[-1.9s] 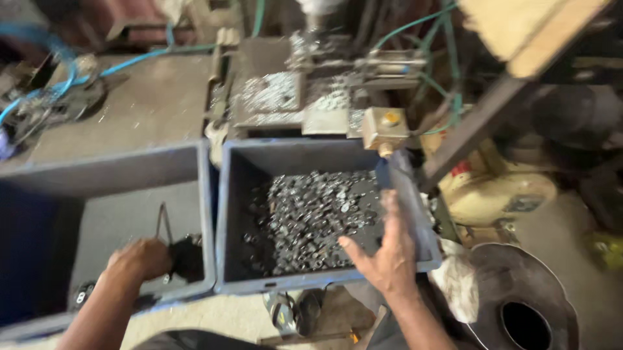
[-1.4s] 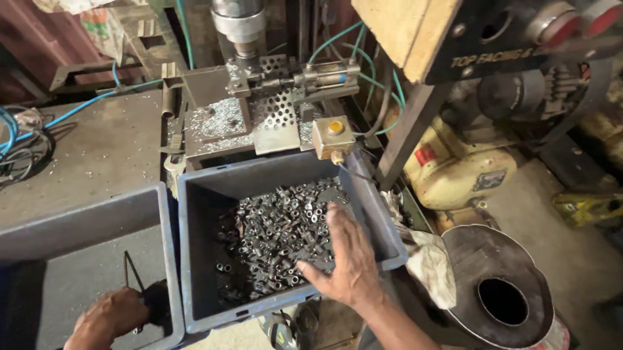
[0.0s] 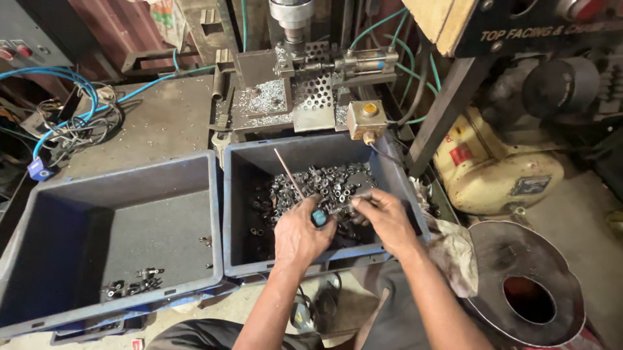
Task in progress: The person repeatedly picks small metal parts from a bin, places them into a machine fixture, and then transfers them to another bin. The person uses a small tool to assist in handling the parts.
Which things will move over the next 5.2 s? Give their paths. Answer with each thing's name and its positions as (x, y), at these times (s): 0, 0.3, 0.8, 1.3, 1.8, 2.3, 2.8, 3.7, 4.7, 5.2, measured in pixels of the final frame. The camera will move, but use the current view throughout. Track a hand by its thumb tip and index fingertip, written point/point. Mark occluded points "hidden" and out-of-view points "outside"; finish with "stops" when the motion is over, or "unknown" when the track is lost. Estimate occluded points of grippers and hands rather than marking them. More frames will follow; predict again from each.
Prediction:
thin file with blue handle: (297, 185) (311, 184) (289, 160) (298, 77) (300, 69) (264, 145) (271, 171) (277, 171) (277, 175) (277, 177)
small metal eye-end part: (307, 67) (307, 67) (307, 67) (307, 67) (310, 65) (308, 121) hidden hidden hidden hidden
small metal eye-end part: (346, 206) (395, 184) (408, 184) (401, 184) (393, 187) (395, 184) (345, 144) (303, 69) stops
left hand: (333, 218)/(319, 199) (317, 217)/(305, 186) (300, 162)/(290, 159) (280, 86)/(277, 87) (278, 80)/(280, 74) (259, 155)/(255, 146) (265, 188)/(264, 174) (268, 190)/(269, 175) (275, 190)/(269, 178) (274, 186)/(270, 178)
right hand: (354, 203)/(351, 203) (400, 183)/(401, 180) (396, 193)/(398, 188) (390, 197)/(392, 190) (388, 198)/(388, 193) (391, 197)/(392, 190) (362, 153)/(358, 144) (324, 97)/(328, 84) (439, 319)/(408, 287) unknown

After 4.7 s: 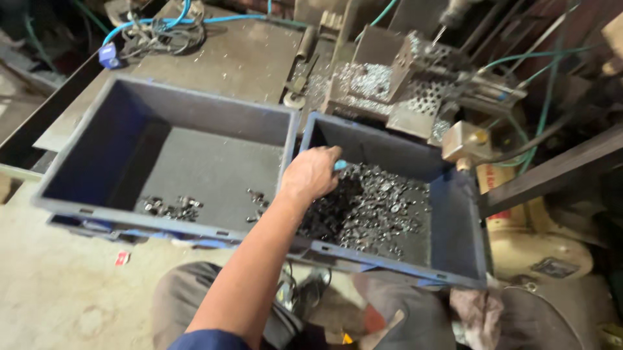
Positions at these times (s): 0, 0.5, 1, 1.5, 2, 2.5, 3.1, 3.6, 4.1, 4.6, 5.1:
thin file with blue handle: (342, 160) (340, 162) (334, 156) (203, 145) (178, 173) (166, 170) (362, 160) (407, 191) (387, 178) (409, 74) (382, 92)
small metal eye-end part: hidden hidden hidden hidden hidden hidden (383, 200) (431, 228) (462, 229) (455, 233) (451, 221)
left hand: (333, 174)/(332, 160) (334, 169)/(333, 161) (332, 165)/(334, 148) (194, 166)/(206, 151) (178, 205)/(175, 199) (163, 192)/(160, 192) (379, 200)/(364, 191) (424, 225)/(410, 222) (397, 202)/(391, 181) (393, 78)/(393, 72) (374, 105)/(374, 95)

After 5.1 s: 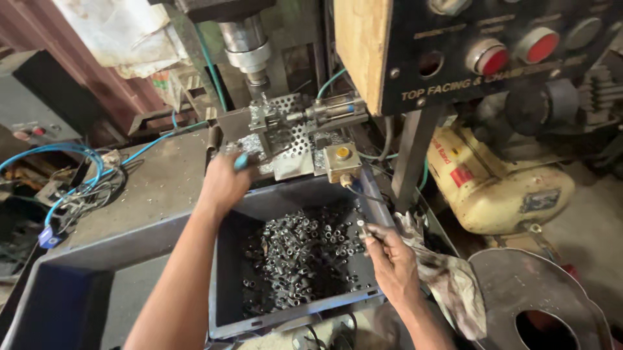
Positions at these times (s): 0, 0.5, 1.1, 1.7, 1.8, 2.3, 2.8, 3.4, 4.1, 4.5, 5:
thin file with blue handle: (259, 156) (255, 217) (258, 215) (260, 213) (258, 215) (257, 214) (257, 214) (239, 208) (207, 273) (197, 273) (200, 275)
small metal eye-end part: (368, 231) (356, 230) (295, 124) (278, 121) stops
left hand: (257, 169)/(255, 160) (250, 229)/(246, 219) (253, 230)/(250, 219) (254, 228)/(252, 218) (254, 228)/(251, 219) (253, 227)/(250, 216) (253, 229)/(251, 215) (242, 222)/(238, 210) (205, 297)/(203, 300) (195, 296)/(192, 296) (221, 268)/(211, 265)
right hand: (368, 240)/(369, 227) (374, 226)/(369, 222) (310, 121)/(315, 121) (318, 152)/(321, 134) (340, 158)/(345, 139) (337, 184)/(344, 153) (442, 217)/(385, 175) (347, 268)/(352, 248) (335, 272)/(340, 256) (330, 273)/(334, 254) (323, 275)/(331, 252)

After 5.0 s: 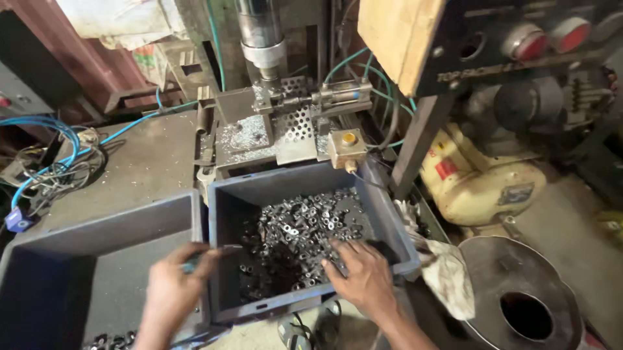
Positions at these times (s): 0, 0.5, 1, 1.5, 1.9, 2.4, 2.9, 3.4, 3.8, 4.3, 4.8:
thin file with blue handle: (197, 260) (300, 223) (303, 222) (295, 231) (264, 190) (284, 105) (255, 207) (259, 205) stops
small metal eye-end part: (282, 102) (282, 102) (282, 102) (282, 102) (282, 102) (283, 101) (295, 157) hidden hidden hidden hidden
small metal eye-end part: (230, 249) (327, 252) (331, 255) (383, 210) (377, 212) (370, 214) (376, 208) (300, 148) (299, 110) (302, 104) (282, 103)
left hand: (219, 253)/(207, 249) (313, 249)/(310, 252) (317, 250)/(314, 251) (305, 248)/(298, 234) (273, 193)/(267, 185) (266, 122)/(262, 116) (250, 223)/(249, 211) (252, 223)/(254, 210) (254, 225)/(256, 211) stops
right hand: (324, 259)/(332, 237) (329, 263)/(332, 246) (331, 264)/(330, 247) (390, 213)/(389, 206) (376, 218)/(374, 212) (376, 221)/(374, 213) (390, 210)/(387, 204) (316, 145)/(313, 144) (315, 108)/(316, 108) (315, 103)/(316, 103) (348, 135)/(354, 126)

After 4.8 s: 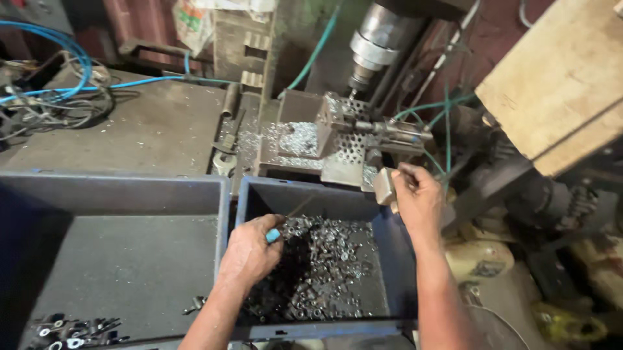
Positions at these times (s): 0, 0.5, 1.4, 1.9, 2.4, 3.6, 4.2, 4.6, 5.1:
thin file with blue handle: (291, 216) (280, 214) (218, 210) (102, 264) (88, 264) (247, 242) (390, 258) (326, 241) (298, 248)
small metal eye-end part: hidden hidden hidden hidden hidden (282, 236) (398, 270) (402, 260) (353, 292)
left hand: (279, 235)/(282, 220) (272, 231)/(272, 216) (234, 214)/(231, 201) (124, 286)/(105, 283) (103, 290)/(91, 290) (267, 238)/(258, 232) (374, 305)/(384, 280) (343, 278)/(339, 261) (293, 296)/(290, 256)
right hand: (393, 174)/(399, 167) (416, 206)/(420, 190) (372, 278)/(379, 268) (375, 279)/(380, 270) (374, 281)/(379, 270) (374, 277)/(373, 266) (385, 273)/(381, 266) (384, 270)/(391, 250) (347, 294)/(345, 276)

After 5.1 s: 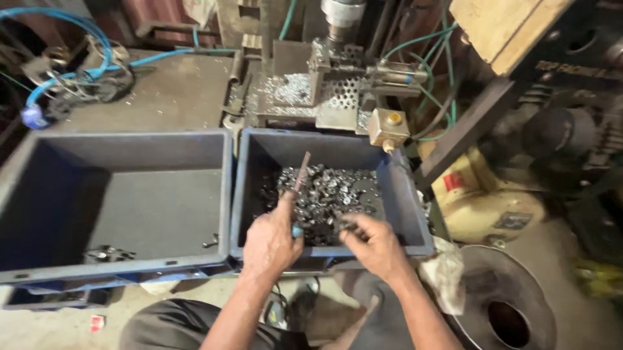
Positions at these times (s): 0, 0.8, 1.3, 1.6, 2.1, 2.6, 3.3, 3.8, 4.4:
thin file with blue handle: (298, 191) (323, 98) (317, 75) (278, 147) (284, 159) (288, 158) (286, 157) (284, 152) (270, 143)
small metal eye-end part: (337, 68) (337, 68) (332, 70) (334, 109) hidden hidden hidden hidden hidden
small metal eye-end part: (349, 227) (400, 195) (398, 194) (402, 193) (358, 129) (346, 82) (338, 70) stops
left hand: (295, 232)/(291, 197) (308, 112)/(310, 100) (305, 90)/(300, 83) (271, 157)/(267, 148) (276, 172)/(276, 160) (278, 172)/(281, 160) (276, 173)/(278, 159) (275, 170)/(277, 154) (266, 159)/(264, 145)
right hand: (348, 232)/(347, 217) (397, 203)/(398, 201) (393, 202)/(395, 200) (400, 202)/(401, 199) (369, 134)/(367, 130) (353, 79)/(356, 81) (369, 119)/(378, 96) (399, 129)/(406, 114) (427, 212)/(399, 200)

